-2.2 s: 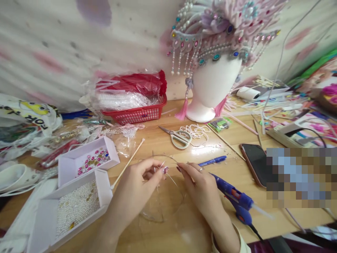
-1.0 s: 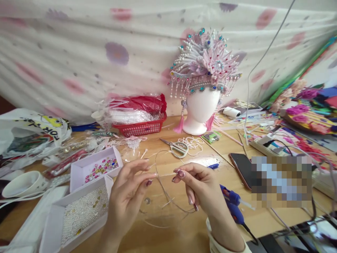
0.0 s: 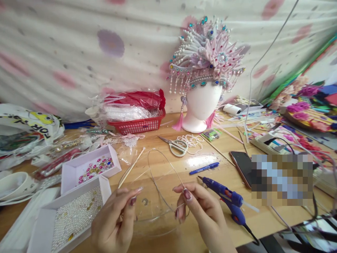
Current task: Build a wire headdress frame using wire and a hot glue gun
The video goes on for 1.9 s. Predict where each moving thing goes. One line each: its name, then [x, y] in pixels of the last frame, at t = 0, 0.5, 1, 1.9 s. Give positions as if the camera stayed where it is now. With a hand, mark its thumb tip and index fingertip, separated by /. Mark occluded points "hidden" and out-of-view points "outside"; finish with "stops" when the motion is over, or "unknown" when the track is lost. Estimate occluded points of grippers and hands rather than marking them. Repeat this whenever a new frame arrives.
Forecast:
left hand: [132, 196]/[141, 192] [116, 192]/[120, 182] [137, 198]/[143, 199] [137, 205]/[141, 203]
right hand: [186, 190]/[175, 191] [184, 190]/[174, 195] [181, 189]/[172, 192] [184, 194]/[175, 200]

